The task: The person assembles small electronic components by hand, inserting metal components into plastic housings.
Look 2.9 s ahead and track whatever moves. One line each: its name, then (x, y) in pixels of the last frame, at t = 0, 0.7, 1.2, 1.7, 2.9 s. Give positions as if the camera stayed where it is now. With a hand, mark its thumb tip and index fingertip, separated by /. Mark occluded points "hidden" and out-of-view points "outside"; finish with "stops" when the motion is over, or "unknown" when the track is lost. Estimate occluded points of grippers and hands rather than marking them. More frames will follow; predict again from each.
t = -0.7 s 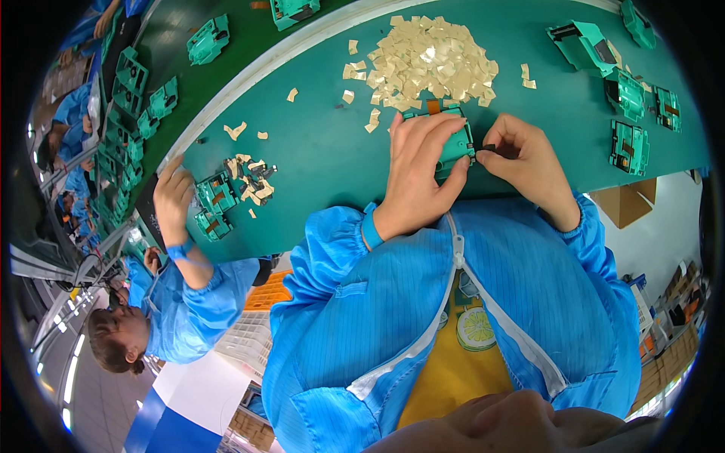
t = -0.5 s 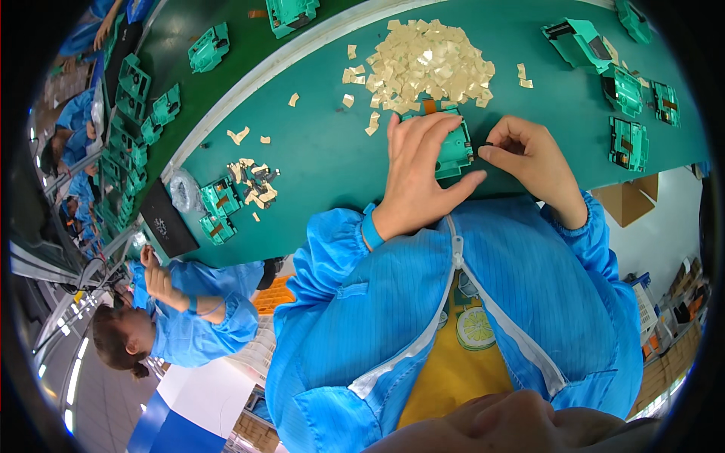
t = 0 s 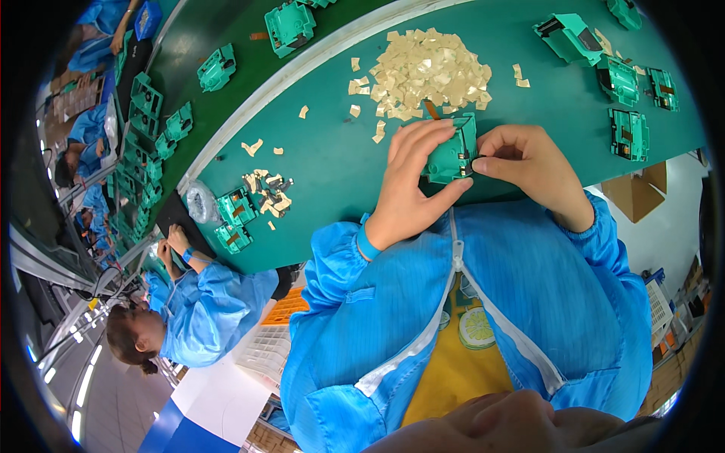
green plastic housing with orange ribbon cable: (449, 148) (440, 149) (440, 148) (440, 147) outside
left hand: (461, 183)/(453, 132) (446, 183)/(429, 135) (444, 181)/(428, 134) (444, 180)/(429, 135) (283, 185)/(275, 180)
right hand: (477, 166)/(481, 165) (465, 167)/(473, 162) (461, 167)/(473, 163) (461, 165)/(475, 158) outside

